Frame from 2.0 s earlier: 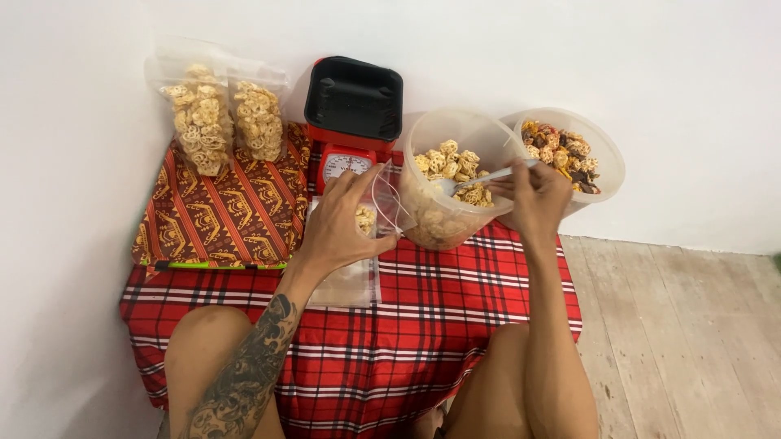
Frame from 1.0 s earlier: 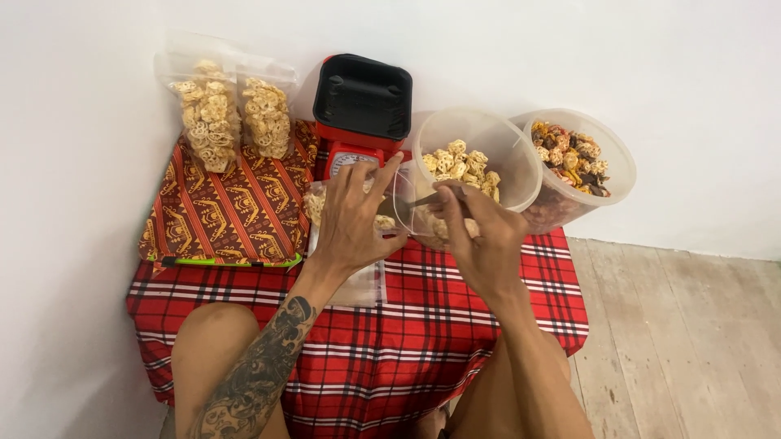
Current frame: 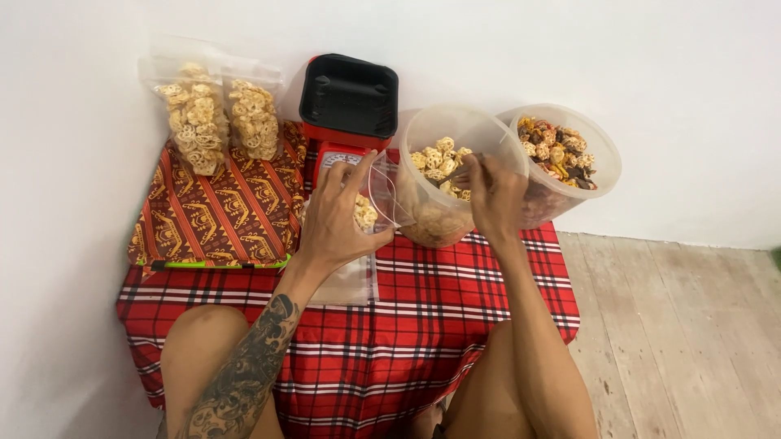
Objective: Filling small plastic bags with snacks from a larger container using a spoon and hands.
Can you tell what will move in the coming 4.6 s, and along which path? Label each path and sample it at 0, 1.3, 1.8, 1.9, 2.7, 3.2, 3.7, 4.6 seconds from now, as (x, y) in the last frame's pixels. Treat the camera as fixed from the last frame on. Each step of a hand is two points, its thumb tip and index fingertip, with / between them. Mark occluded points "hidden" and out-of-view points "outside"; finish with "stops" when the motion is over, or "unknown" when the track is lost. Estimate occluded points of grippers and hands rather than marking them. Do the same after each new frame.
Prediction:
metal spoon: (461, 176) (412, 187) (410, 186) (414, 184) (462, 186) stops
small clear zip bag partly filled with snacks: (367, 209) (372, 224) (372, 219) (372, 216) (384, 214) (406, 229) (423, 230) (420, 236)
left hand: (394, 232)/(376, 154) (407, 243)/(389, 173) (407, 242)/(388, 170) (407, 240)/(385, 166) (423, 232)/(381, 160) (438, 219)/(389, 166) (390, 188)/(382, 161) (405, 245)/(403, 210)
right hand: (466, 156)/(460, 166) (432, 169)/(425, 168) (428, 179)/(423, 175) (437, 172)/(430, 174) (472, 184)/(476, 182) (431, 231)/(432, 225) (464, 224)/(464, 229) (448, 249)/(450, 241)

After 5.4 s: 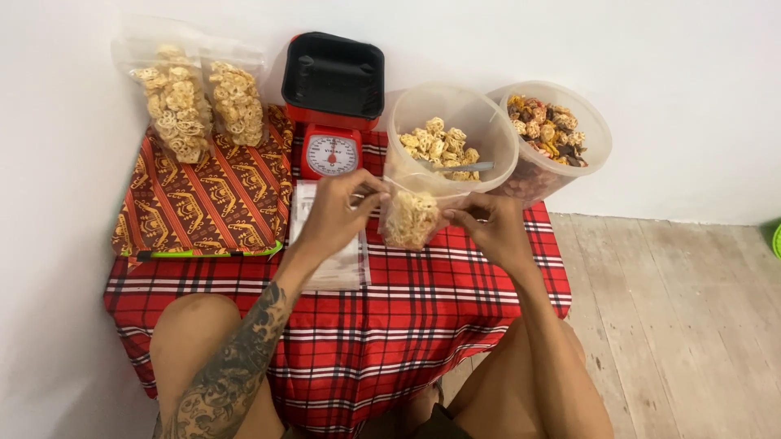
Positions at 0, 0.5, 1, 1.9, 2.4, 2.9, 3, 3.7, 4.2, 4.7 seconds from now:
small clear zip bag partly filled with snacks: (412, 213) (410, 205) (418, 203) (407, 218) (408, 221) (405, 227) stops
left hand: (386, 198)/(387, 192) (382, 198)/(386, 192) (394, 197)/(394, 195) (411, 245)/(402, 186) (406, 226)/(405, 196) (411, 217)/(410, 206) (412, 211)/(410, 209) (416, 215)/(407, 204) (412, 205)/(406, 205) (413, 210)/(408, 198)
right hand: (446, 217)/(450, 216) (443, 224)/(446, 215) (450, 214)/(451, 212) (424, 239)/(428, 221) (420, 235)/(420, 206) (419, 224)/(422, 205) (418, 225)/(422, 206) (413, 219)/(421, 211) (414, 217)/(421, 209) (417, 211)/(418, 196)

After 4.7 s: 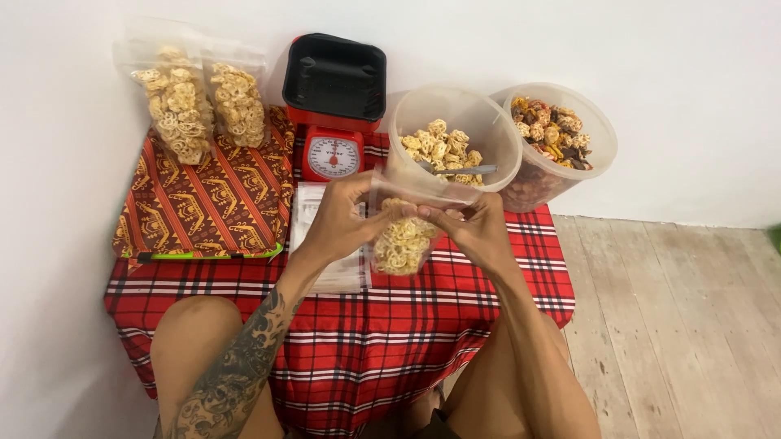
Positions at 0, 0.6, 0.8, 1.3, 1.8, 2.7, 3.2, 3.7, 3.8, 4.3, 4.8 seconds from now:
metal spoon: (458, 171) (458, 171) (458, 171) (458, 171) (458, 171) (458, 171) (458, 171) (458, 171) (458, 171) (444, 184) (439, 160)
small clear zip bag partly filled with snacks: (405, 230) (398, 230) (398, 233) (397, 231) (388, 206) (389, 209) (380, 206) (376, 199) (384, 196) (357, 187) (358, 181)
left hand: (412, 211)/(408, 199) (411, 206)/(404, 203) (412, 203)/(406, 205) (401, 195)/(396, 196) (432, 229)/(371, 143) (408, 251)/(383, 136) (384, 246)/(374, 136) (400, 242)/(372, 133) (404, 245)/(379, 135) (377, 229)/(378, 128) (380, 217)/(370, 124)
right hand: (417, 211)/(419, 197) (410, 219)/(413, 197) (406, 219)/(410, 198) (407, 216)/(411, 198) (401, 210)/(397, 222) (441, 181)/(405, 177) (401, 184)/(386, 186) (395, 179)/(393, 175) (400, 193)/(394, 184) (452, 180)/(459, 171) (443, 151)/(441, 153)

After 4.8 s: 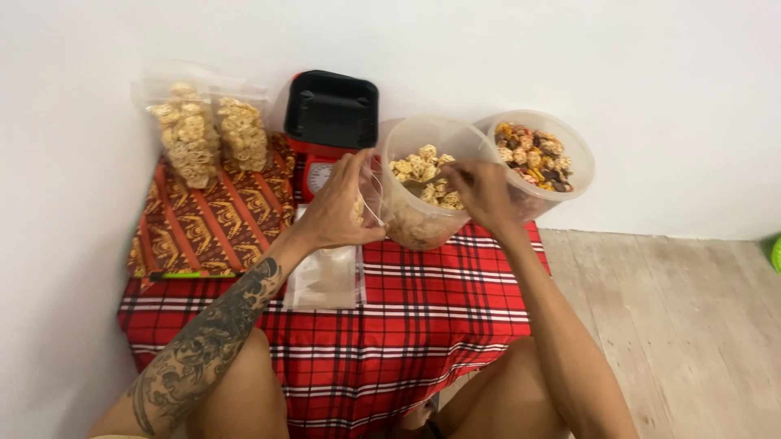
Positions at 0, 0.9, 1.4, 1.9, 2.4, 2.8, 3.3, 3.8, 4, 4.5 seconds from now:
metal spoon: (439, 180) (475, 169) (484, 161) (422, 181) (444, 168) (463, 182) (460, 187) (459, 187) (463, 184) (452, 187)
small clear zip bag partly filled with snacks: (364, 202) (374, 202) (380, 204) (373, 213) stops
left hand: (385, 235)/(373, 151) (387, 236)/(379, 154) (396, 239)/(383, 156) (397, 239)/(394, 152) (397, 236)/(394, 149) (393, 239)/(388, 148) (389, 237)/(387, 152) stops
right hand: (442, 172)/(441, 174) (503, 152)/(496, 157) (521, 142)/(509, 145) (437, 165)/(432, 165) (467, 155)/(458, 163) (476, 166)/(473, 174) (466, 172)/(464, 186) (464, 173)/(460, 187) (478, 165)/(468, 176) (460, 175)/(454, 182)

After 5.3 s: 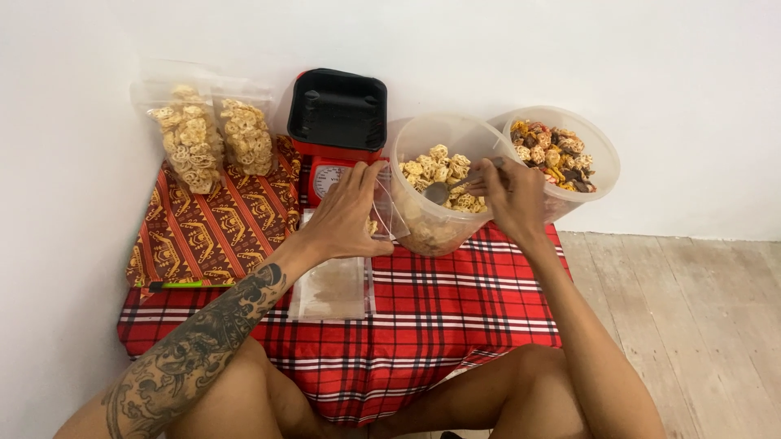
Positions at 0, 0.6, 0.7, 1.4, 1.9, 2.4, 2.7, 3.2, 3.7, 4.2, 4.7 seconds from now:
metal spoon: (464, 183) (463, 185) (460, 187) (485, 178) (455, 174) (412, 194) (409, 190) (437, 180) (499, 154) (460, 184) (470, 182)
left hand: (388, 248)/(384, 163) (385, 247)/(385, 164) (385, 246)/(385, 165) (387, 248)/(384, 162) (399, 242)/(385, 159) (408, 239)/(389, 153) (415, 245)/(389, 153) (397, 243)/(387, 160) (396, 239)/(386, 160) (389, 237)/(381, 160) (388, 241)/(381, 163)
right hand: (479, 165)/(470, 171) (475, 168)/(472, 179) (464, 172)/(463, 184) (523, 159)/(510, 164) (477, 152)/(465, 157) (426, 185)/(418, 181) (420, 180)/(414, 174) (459, 167)/(447, 174) (533, 133)/(516, 141) (461, 175)/(457, 184) (491, 161)/(479, 169)

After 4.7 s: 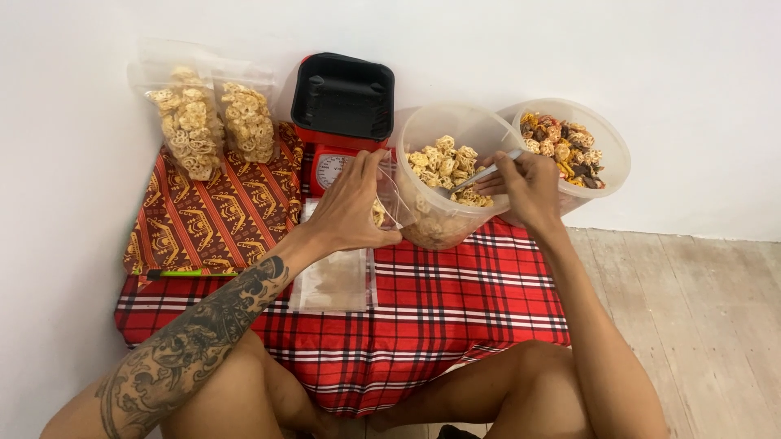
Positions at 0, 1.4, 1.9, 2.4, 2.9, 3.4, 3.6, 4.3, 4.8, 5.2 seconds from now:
metal spoon: (478, 176) (462, 176) (466, 173) (503, 153) (423, 187) (472, 159) (480, 166) (454, 184) (482, 175) (508, 158)
small clear zip bag partly filled with snacks: (378, 211) (371, 215) (373, 216) (376, 217) (374, 226) (376, 216) (375, 213) (375, 214) (375, 215) (377, 223)
left hand: (393, 233)/(388, 153) (403, 238)/(380, 158) (402, 238)/(381, 161) (404, 240)/(388, 161) (411, 233)/(385, 166) (411, 234)/(392, 155) (405, 235)/(386, 157) (404, 234)/(383, 158) (402, 236)/(383, 159) (414, 241)/(391, 167)
right hand: (501, 155)/(488, 162) (467, 158)/(466, 168) (485, 151)/(473, 160) (546, 131)/(529, 137) (441, 172)/(435, 170) (516, 138)/(494, 143) (497, 140)/(500, 153) (456, 169)/(453, 180) (516, 151)/(502, 160) (552, 137)/(535, 144)

